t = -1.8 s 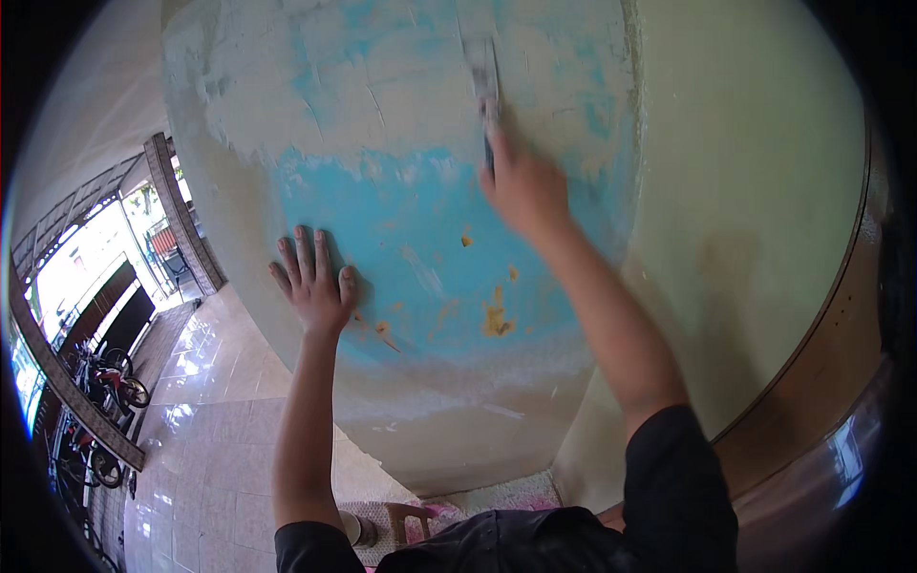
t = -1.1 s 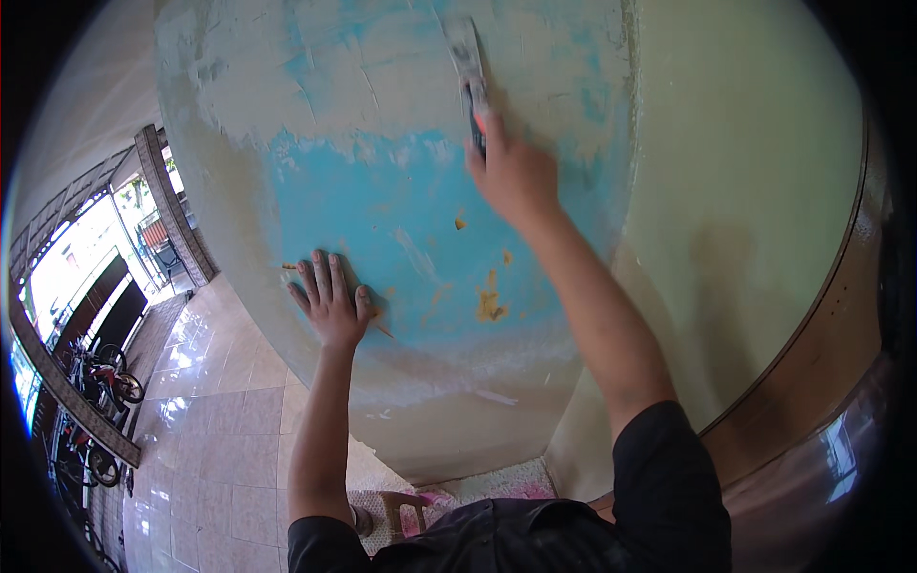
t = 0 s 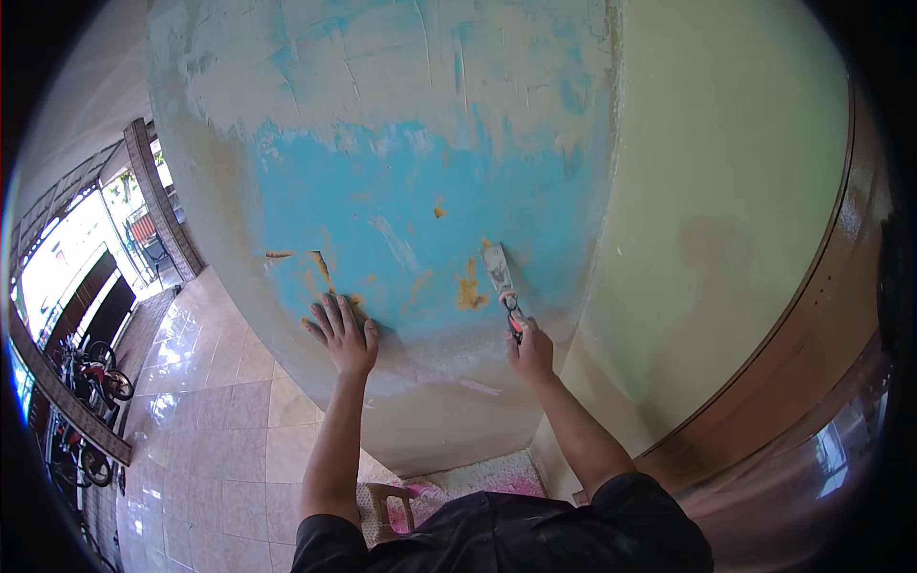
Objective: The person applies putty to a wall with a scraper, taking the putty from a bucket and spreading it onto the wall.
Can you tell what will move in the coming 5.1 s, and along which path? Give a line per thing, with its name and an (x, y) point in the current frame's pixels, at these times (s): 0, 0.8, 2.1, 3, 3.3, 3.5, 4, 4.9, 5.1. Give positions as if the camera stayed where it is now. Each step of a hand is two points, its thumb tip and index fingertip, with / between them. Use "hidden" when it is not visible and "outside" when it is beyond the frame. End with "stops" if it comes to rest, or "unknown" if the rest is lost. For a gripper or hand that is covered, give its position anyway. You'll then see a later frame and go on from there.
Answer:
putty scraper with black and orange handle: (507, 294) (529, 142) (530, 327) (434, 493) (409, 492) (392, 488) (403, 502) (440, 460) (458, 445)
small round putty bucket: (340, 510) (340, 510) (340, 510) (331, 507) (334, 516) (349, 502) (388, 483) (426, 439) (442, 432)
right hand: (505, 335)/(513, 319) (520, 198)/(535, 175) (527, 363)/(535, 341) (452, 494)/(447, 482) (426, 495)/(423, 483) (408, 493)/(405, 479) (406, 504)/(406, 495) (434, 463)/(441, 457) (458, 452)/(469, 447)

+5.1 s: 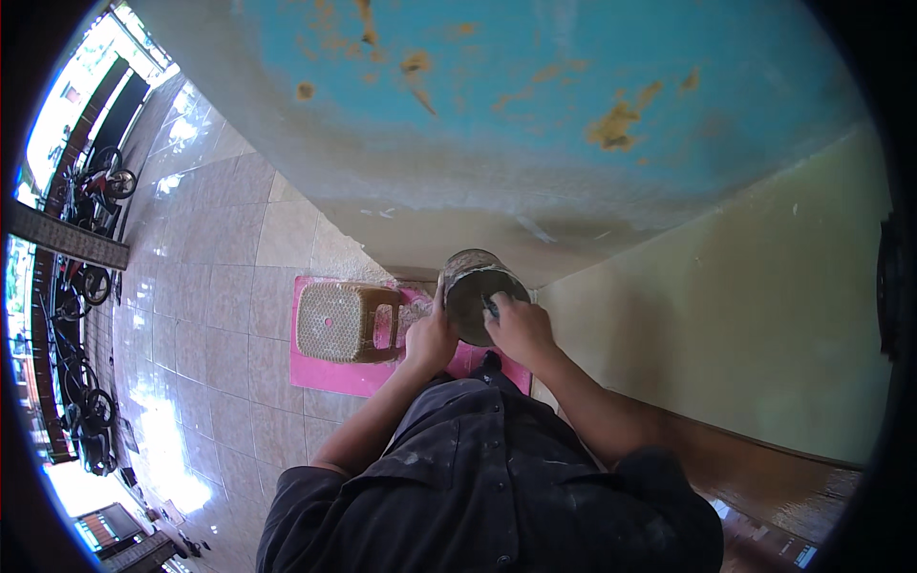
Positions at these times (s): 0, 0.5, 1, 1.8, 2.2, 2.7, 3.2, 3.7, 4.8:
putty scraper with black and orange handle: (490, 305) (508, 306) (504, 295) (506, 309) (535, 295) (495, 289) (492, 257) (502, 235) (535, 251)
small round putty bucket: (483, 297) (526, 295) (530, 302) (525, 301) (500, 298) (463, 280) (461, 276) (470, 279) (507, 292)
left hand: (452, 322)/(433, 280) (479, 320)/(463, 286) (478, 317)/(460, 278) (475, 315)/(462, 274) (447, 310)/(430, 276) (415, 296)/(395, 264) (395, 275)/(399, 247) (394, 254)/(406, 235) (421, 276)/(430, 253)
right hand: (487, 315)/(501, 310) (504, 315)/(516, 308) (498, 316)/(506, 306) (506, 315)/(503, 300) (551, 288)/(543, 281) (534, 312)/(532, 283) (531, 273)/(540, 258) (550, 261)/(561, 242) (575, 282)/(577, 257)

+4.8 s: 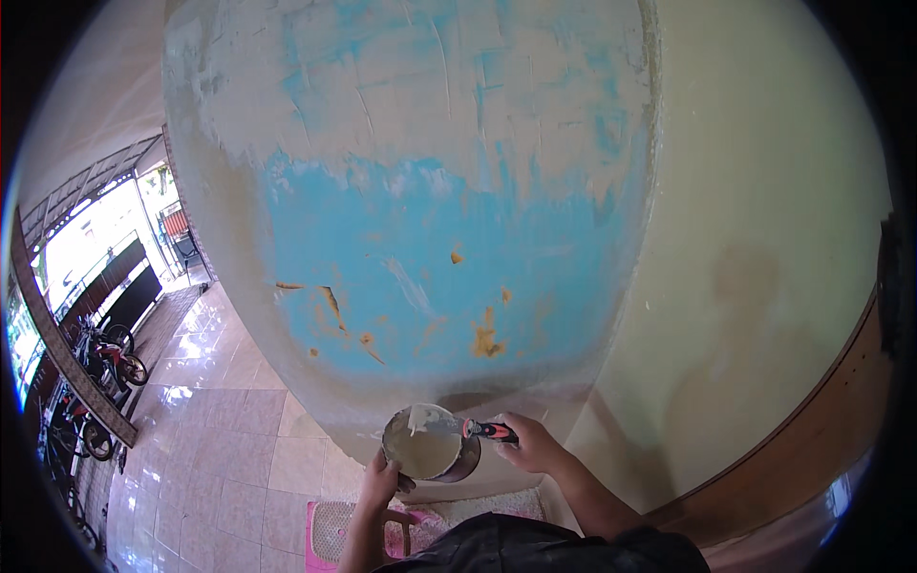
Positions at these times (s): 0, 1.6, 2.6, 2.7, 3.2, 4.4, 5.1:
putty scraper with black and orange handle: (463, 427) (628, 240) (613, 273) (611, 283) (640, 41) (631, 161) (605, 217)
small round putty bucket: (430, 444) (447, 440) (458, 441) (457, 441) (460, 441) (471, 462) (470, 462)
left hand: (396, 462)/(402, 449) (413, 455)/(419, 445) (423, 454)/(428, 438) (423, 455)/(428, 439) (428, 452)/(431, 438) (437, 471)/(442, 454) (436, 476)/(438, 461)
right hand: (500, 440)/(494, 423) (612, 277)/(628, 262) (596, 296)/(612, 281) (595, 305)/(612, 290) (633, 64)/(656, 45) (617, 216)/(633, 197) (588, 264)/(604, 252)

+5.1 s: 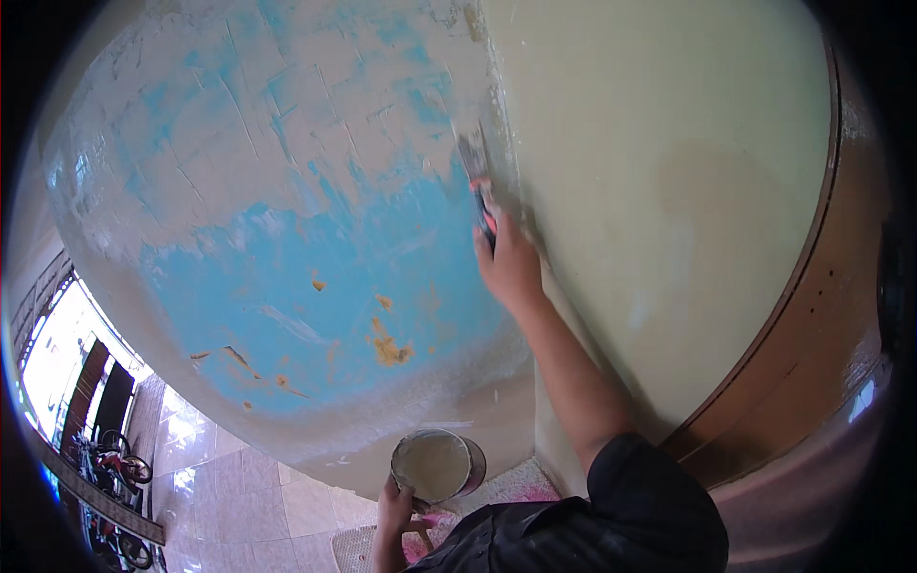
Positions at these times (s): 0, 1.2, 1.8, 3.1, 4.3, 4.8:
putty scraper with black and orange handle: (480, 183) (484, 421) (502, 431) (457, 458) (458, 270) outside
small round putty bucket: (437, 466) (407, 463) (409, 472) (405, 463) (420, 453) (414, 443)
left hand: (409, 488)/(407, 473) (378, 484)/(372, 458) (379, 489)/(367, 465) (374, 481)/(365, 454) (391, 468)/(387, 445) (383, 463)/(381, 439)
right hand: (475, 239)/(491, 220) (509, 429)/(508, 410) (522, 427)/(528, 432) (490, 471)/(480, 450) (487, 308)/(463, 288) outside

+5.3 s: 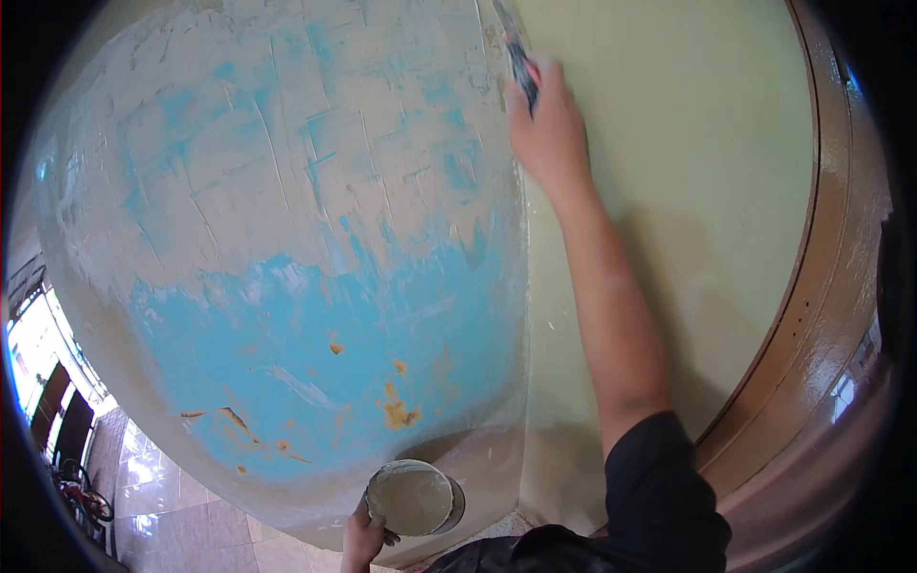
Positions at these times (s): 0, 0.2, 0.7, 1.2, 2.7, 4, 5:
putty scraper with black and orange handle: (513, 43) (473, 10) (498, 20) (524, 124) (508, 87) (516, 202) (518, 328)
small round putty bucket: (414, 499) (410, 503) (411, 504) (411, 510) (419, 518) (422, 526) (429, 529)
left hand: (380, 518)/(378, 493) (379, 522)/(377, 498) (380, 522)/(378, 499) (383, 522)/(378, 503) (391, 531)/(384, 510) (391, 542)/(388, 522) (396, 547)/(389, 522)
right hand: (510, 88)/(528, 68) (490, 51)/(508, 39) (504, 57)/(520, 43) (524, 151)/(540, 135) (508, 132)/(526, 112) (511, 240)/(525, 214) (516, 361)/(519, 343)

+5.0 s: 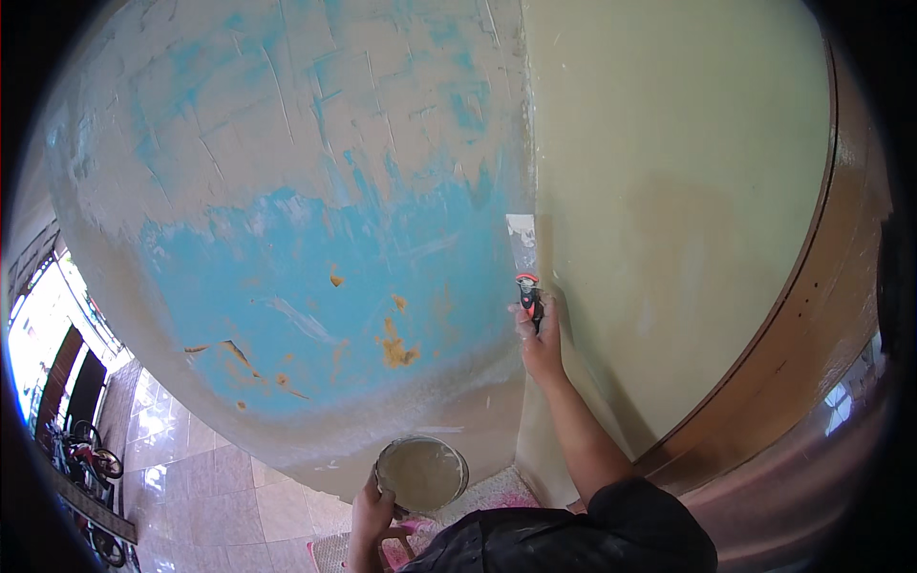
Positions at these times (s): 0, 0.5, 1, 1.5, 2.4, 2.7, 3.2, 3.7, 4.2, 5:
putty scraper with black and orange handle: (526, 276) outside (548, 114) (543, 203) (516, 339) (462, 423) (464, 437) (420, 454) (434, 451) (462, 431)
small round putty bucket: (421, 476) (411, 477) (408, 478) (412, 481) (417, 468) (415, 455) (405, 465) (415, 467) (409, 465) (414, 452)
left hand: (387, 492)/(383, 466) (379, 495)/(374, 472) (377, 492)/(373, 469) (379, 491)/(377, 468) (385, 484)/(378, 458) (380, 474)/(372, 447) (369, 484)/(360, 454) (383, 483)/(368, 453) (378, 483)/(367, 455) (382, 470)/(373, 441)
right hand: (520, 310)/(525, 292) (534, 14)/outside (554, 162)/(568, 131) (534, 242)/(549, 222) (535, 364)/(521, 360) (502, 422)/(492, 407) (497, 427)/(494, 424) (436, 456)/(433, 449) (458, 442)/(454, 440) (478, 424)/(476, 444)

